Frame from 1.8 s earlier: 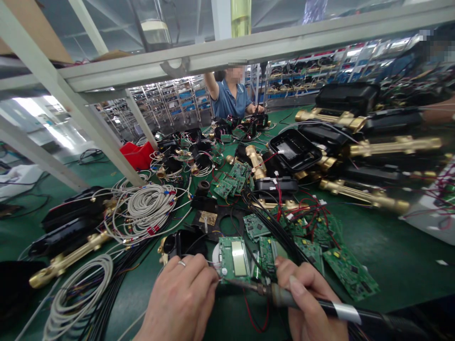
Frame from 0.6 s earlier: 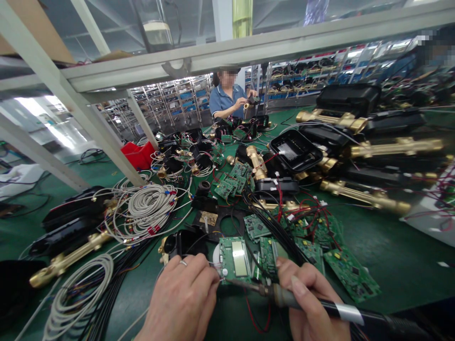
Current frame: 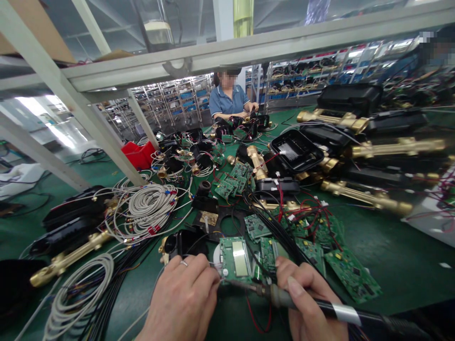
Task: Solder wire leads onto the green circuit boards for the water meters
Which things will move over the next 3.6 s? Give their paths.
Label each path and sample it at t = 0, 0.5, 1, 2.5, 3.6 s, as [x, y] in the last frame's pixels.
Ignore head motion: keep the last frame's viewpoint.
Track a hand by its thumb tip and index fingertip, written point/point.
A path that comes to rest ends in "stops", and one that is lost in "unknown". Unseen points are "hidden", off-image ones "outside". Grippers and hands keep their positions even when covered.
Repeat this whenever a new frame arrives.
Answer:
soldering iron: [307, 303] [308, 302] [317, 305] [308, 307] [312, 305]
right hand: [292, 273]/[296, 303] [293, 272]/[298, 301] [303, 273]/[307, 304] [297, 278]/[299, 306] [302, 276]/[304, 305]

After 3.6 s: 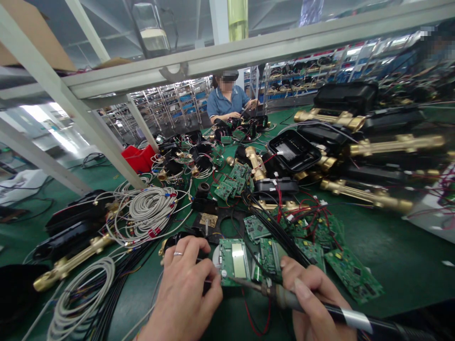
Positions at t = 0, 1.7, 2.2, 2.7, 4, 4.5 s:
soldering iron: [310, 306] hidden hidden [215, 315] [196, 293] [198, 288]
brass water meter with black housing: [179, 242] hidden hidden [174, 288] [173, 286] [174, 284]
coiled grey cable: [83, 296] hidden hidden [59, 313] hidden [72, 301]

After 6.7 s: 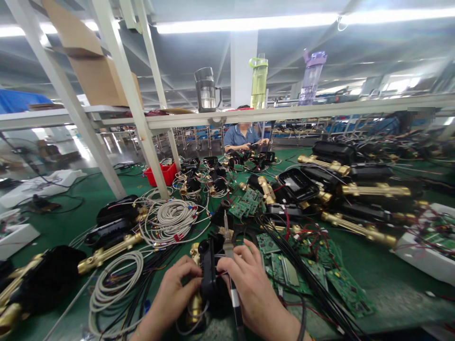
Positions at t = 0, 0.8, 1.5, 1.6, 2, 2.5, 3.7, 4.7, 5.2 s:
soldering iron: [232, 279] [250, 279] [263, 277] [263, 277] [270, 279] [328, 293] [311, 303] [306, 300] [306, 301]
brass water meter with black housing: [208, 278] [211, 261] [212, 248] stops
left hand: [201, 278]/[201, 283] [222, 275]/[229, 274] [230, 274]/[237, 278] [231, 275]/[239, 278] [235, 273]/[241, 277] [235, 264]/[238, 270] [231, 269]/[237, 277] stops
right hand: [230, 274]/[218, 275] [243, 277]/[233, 275] [253, 274]/[247, 273] [254, 276]/[248, 273] [255, 274]/[254, 274] [348, 290]/[309, 275] [299, 280]/[306, 306] [294, 279]/[303, 304] [294, 278]/[303, 303]

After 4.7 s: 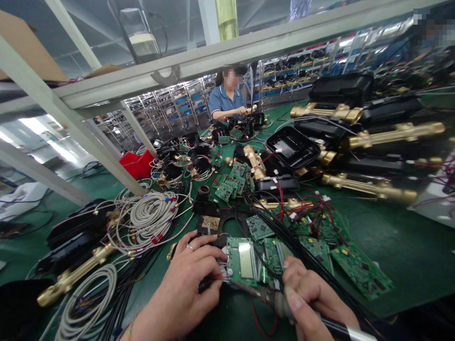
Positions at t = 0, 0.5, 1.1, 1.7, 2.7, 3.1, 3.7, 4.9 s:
soldering iron: [309, 315] [309, 316] [316, 320] [328, 333] [320, 323] [316, 319] [314, 315] [308, 314]
left hand: [211, 277]/[219, 285] [212, 276]/[219, 285] [212, 277]/[219, 284] [216, 275]/[221, 283] [214, 276]/[225, 286] [214, 277]/[225, 287] [210, 280]/[229, 282] [213, 282]/[228, 284]
right hand: [291, 285]/[305, 317] [291, 284]/[304, 315] [299, 285]/[313, 321] [307, 295]/[324, 333] [301, 289]/[316, 323] [298, 286]/[313, 320] [297, 286]/[313, 319] [290, 282]/[306, 317]

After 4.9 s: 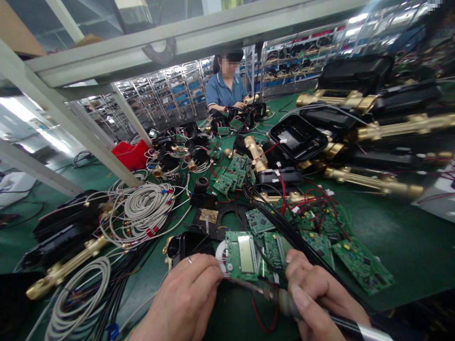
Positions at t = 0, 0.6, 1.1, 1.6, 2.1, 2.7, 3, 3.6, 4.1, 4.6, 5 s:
soldering iron: [313, 314] [312, 314] [319, 315] [322, 319] [319, 317] [314, 309] [311, 306] [309, 304] [308, 303] [312, 306] [314, 308]
left hand: [211, 278]/[227, 280] [210, 278]/[228, 280] [210, 279]/[228, 281] [210, 279]/[227, 283] [213, 260]/[217, 270] [216, 263]/[219, 276] stops
right hand: [294, 280]/[310, 315] [296, 282]/[311, 316] [302, 281]/[318, 317] [304, 284]/[319, 319] [302, 282]/[318, 319] [296, 278]/[312, 310] [292, 276]/[307, 307] [291, 273]/[304, 302] [290, 272]/[303, 301] [295, 273]/[310, 304] [296, 274]/[310, 306]

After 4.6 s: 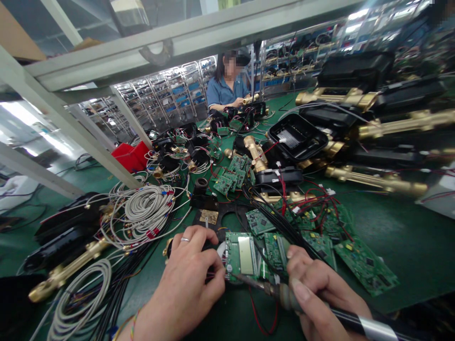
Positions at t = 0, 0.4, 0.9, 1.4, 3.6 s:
soldering iron: [313, 309] [315, 311] [315, 311] [322, 314] hidden
left hand: [216, 264]/[219, 278] [216, 264]/[219, 278] [216, 264]/[219, 278] [216, 262]/[220, 276] [130, 266]/[134, 259]
right hand: [295, 275]/[311, 307] [296, 276]/[311, 309] [297, 278]/[312, 311] [305, 282]/[319, 315] [252, 227]/[253, 243]

